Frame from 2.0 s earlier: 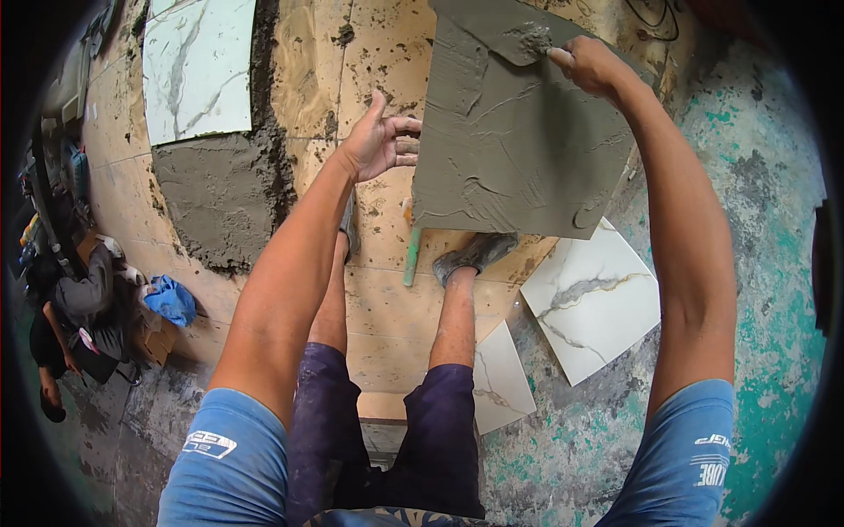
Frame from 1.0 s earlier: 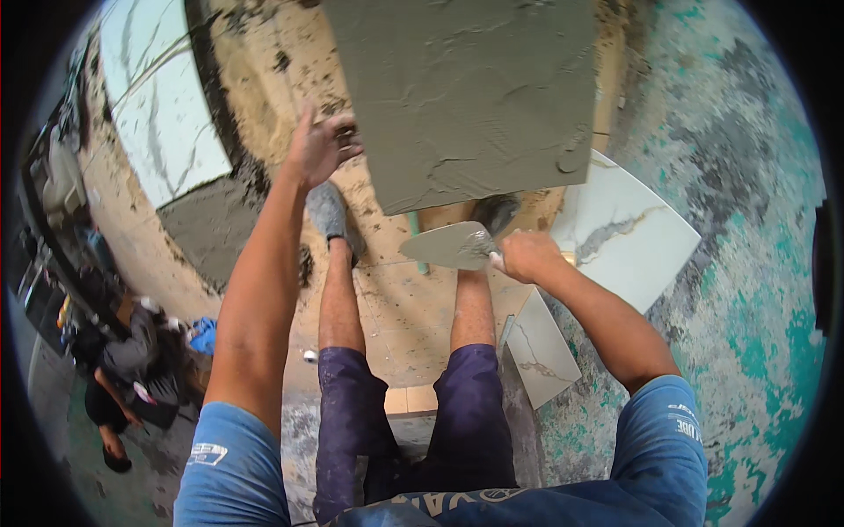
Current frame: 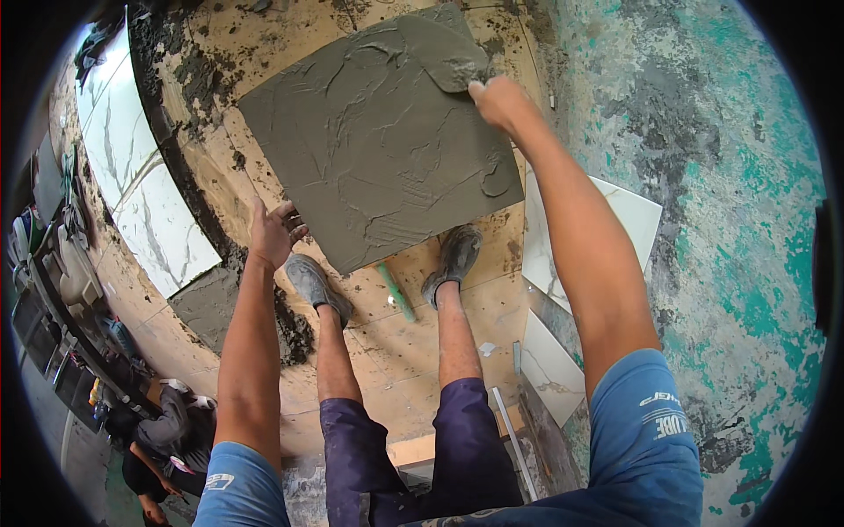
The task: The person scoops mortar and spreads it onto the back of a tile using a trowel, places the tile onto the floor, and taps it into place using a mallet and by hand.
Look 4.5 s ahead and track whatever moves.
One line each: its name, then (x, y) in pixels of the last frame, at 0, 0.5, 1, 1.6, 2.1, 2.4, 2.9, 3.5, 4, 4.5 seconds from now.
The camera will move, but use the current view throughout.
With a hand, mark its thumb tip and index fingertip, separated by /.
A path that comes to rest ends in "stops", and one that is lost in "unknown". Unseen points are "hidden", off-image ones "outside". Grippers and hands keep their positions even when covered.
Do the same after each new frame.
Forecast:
white marble-pattern tile with mortar-coated back: (393, 138) (385, 140) (381, 145) (379, 160) (405, 160) (446, 134) (492, 108) (562, 149) (568, 131) (570, 131)
trowel with wooden handle: (462, 72) (439, 51) (562, 209) (463, 319) (438, 269) (422, 235) (393, 176) stops
left hand: (253, 196)/(301, 203) (258, 196)/(301, 203) (291, 211)/(306, 205) (284, 211)/(294, 211) (312, 198)/(318, 193) (418, 189)/(409, 206) (574, 232)/(539, 231) (640, 255)/(617, 253) (651, 256)/(626, 256) (661, 257)/(641, 254)
right hand: (483, 85)/(499, 95) (461, 61)/(476, 85) (564, 224)/(564, 252) (455, 347)/(459, 347) (407, 275)/(414, 252) (570, 298)/(568, 294) (699, 294)/(693, 280) (622, 66)/outside unknown

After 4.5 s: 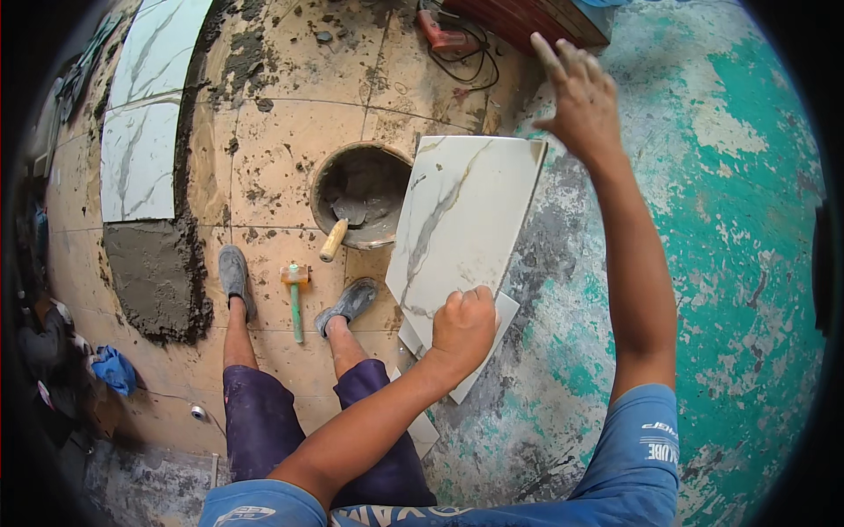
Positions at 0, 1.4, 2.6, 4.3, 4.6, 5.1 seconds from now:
white marble-pattern tile with mortar-coated back: (462, 237) (469, 247) (473, 244) (187, 446) (149, 362) (144, 281)
left hand: (493, 314)/(480, 308) (517, 310)/(500, 296) (402, 209)/(399, 214) (150, 419)/(154, 421) (116, 350)/(119, 353) (115, 271)/(118, 275)
right hand: (539, 116)/(539, 39) (405, 342)/(406, 341) (508, 328)/(515, 332) (247, 471)/(255, 475) (199, 379)/(206, 381) (191, 297)/(196, 296)

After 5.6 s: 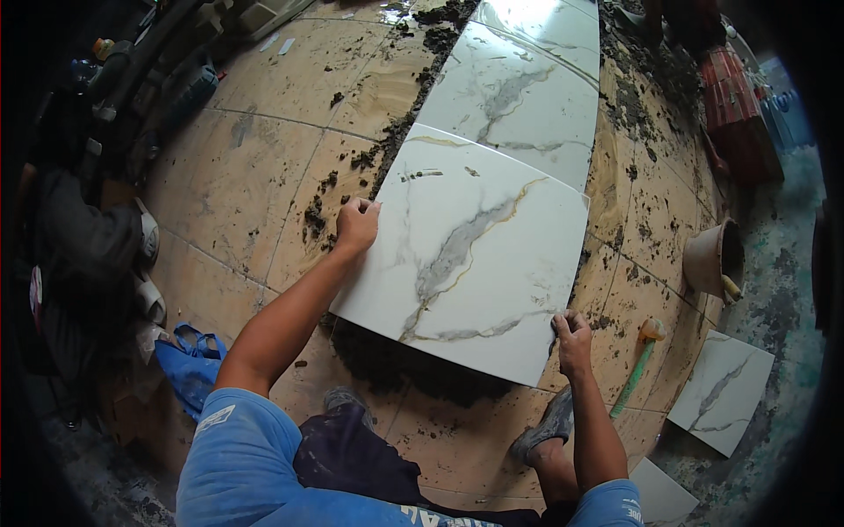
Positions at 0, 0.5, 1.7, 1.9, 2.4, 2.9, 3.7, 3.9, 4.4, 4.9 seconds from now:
white marble-pattern tile with mortar-coated back: (468, 250) (469, 251) (469, 253) (475, 248) (459, 248) (472, 249) (484, 245) (469, 246) (457, 252) (458, 246)
orange-headed mallet with green handle: (642, 360) (642, 360) (642, 360) (642, 360) (642, 360) (642, 360) (643, 354) (641, 357) (661, 320) (607, 249)
left hand: (376, 203)/(374, 210) (378, 204)/(374, 211) (378, 211)/(364, 212) (368, 176)/(351, 160) (411, 281)/(418, 249) (441, 278)/(454, 231) (464, 251)/(441, 188) (475, 250)/(446, 187) (471, 283)/(423, 233) (472, 293)/(422, 246)
right hand: (556, 316)/(558, 317) (553, 316)/(554, 317) (546, 313)/(548, 318) (602, 292)/(607, 292) (534, 281)/(543, 256) (694, 383)/(694, 376) (620, 345)/(638, 339) (627, 373)/(644, 372) (642, 344)/(645, 336) (597, 277)/(602, 269)

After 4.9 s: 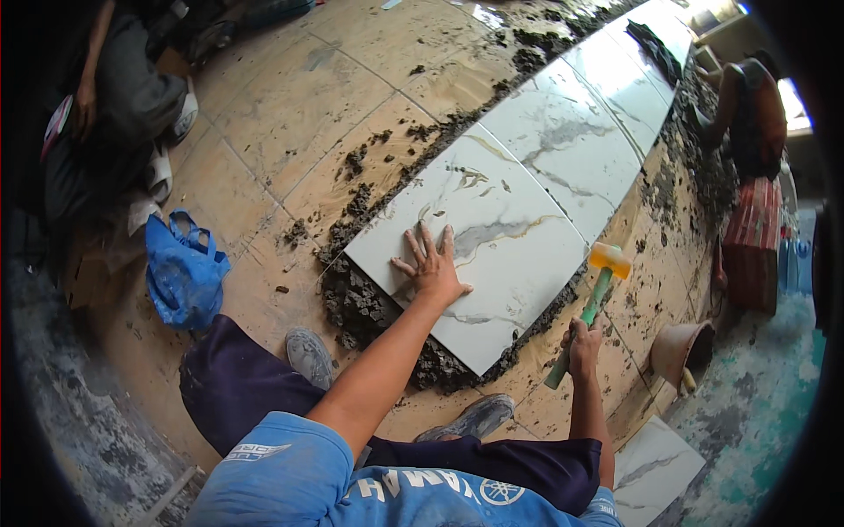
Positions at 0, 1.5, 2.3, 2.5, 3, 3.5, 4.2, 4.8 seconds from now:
orange-headed mallet with green handle: (596, 296) (590, 277) (589, 263) (558, 233) (507, 259) (528, 208) (562, 278) (566, 285)
left hand: (467, 286)/(441, 228) (492, 231)/(516, 165) (446, 286)/(455, 243) (395, 331)/(401, 284) (409, 334)/(409, 290) (421, 296)/(465, 245) (505, 199)/(512, 151) (501, 201)/(508, 151)
right hand: (579, 317)/(586, 312) (563, 308)/(565, 307) (575, 310)/(586, 296) (550, 297)/(568, 275) (512, 309)/(530, 291) (503, 257)/(519, 253) (536, 307)/(552, 312) (537, 314)/(551, 320)

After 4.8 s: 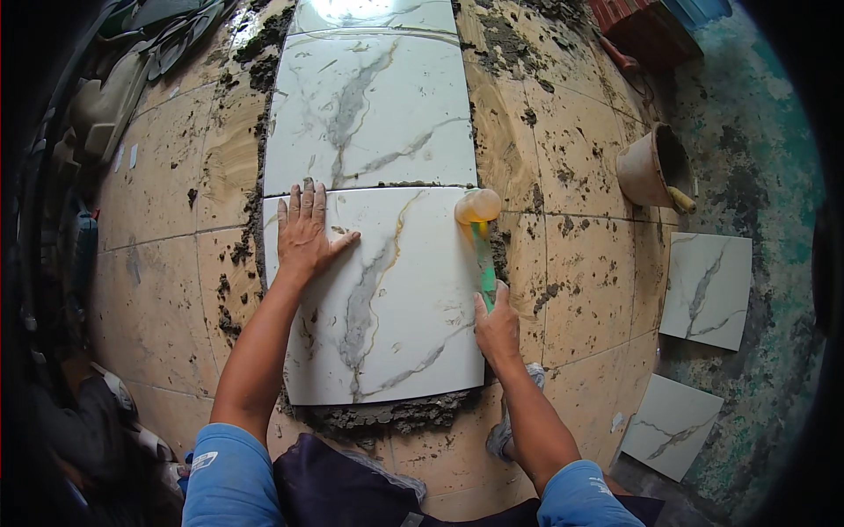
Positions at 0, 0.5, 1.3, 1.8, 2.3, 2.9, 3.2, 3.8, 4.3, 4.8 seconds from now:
orange-headed mallet with green handle: (484, 248) (523, 326) (459, 373) (468, 373) (481, 296) (478, 277) (483, 288) (486, 389) (465, 394) (479, 391)
left hand: (354, 234)/(316, 184) (365, 230)/(335, 178) (304, 279)/(275, 259) (307, 388)/(294, 385) (306, 386)/(292, 383) (301, 387)/(288, 383) (303, 387)/(290, 383) (305, 389)/(291, 383) (349, 408)/(334, 395) (377, 416)/(356, 396)
right hand: (481, 297)/(500, 285) (483, 374)/(504, 362) (462, 408)/(477, 390) (487, 404)/(496, 387) (481, 350)/(501, 330) (481, 325)/(501, 309) (481, 338)/(503, 321) (459, 414)/(471, 403) (451, 425)/(462, 409) (470, 421)/(483, 414)

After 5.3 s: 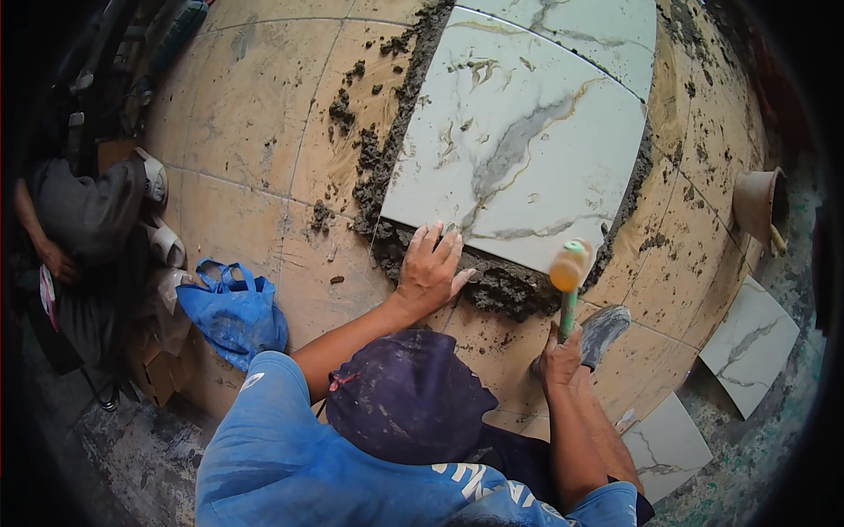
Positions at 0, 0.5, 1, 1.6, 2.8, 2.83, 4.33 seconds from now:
orange-headed mallet with green handle: (568, 298) (571, 294) (567, 282) (610, 217) (598, 228) (600, 227) (542, 184)
left hand: (468, 271)/(459, 238) (468, 267)/(460, 237) (495, 244)/(508, 208) (529, 128)/(543, 55) (532, 139)/(529, 87) (523, 156)/(520, 107) (475, 275)/(463, 227)
right hand: (553, 324)/(570, 322) (554, 324)/(572, 322) (552, 317)/(568, 317) (593, 264)/(610, 258) (580, 268)/(599, 262) (581, 270)/(599, 264) (520, 235)/(535, 225)

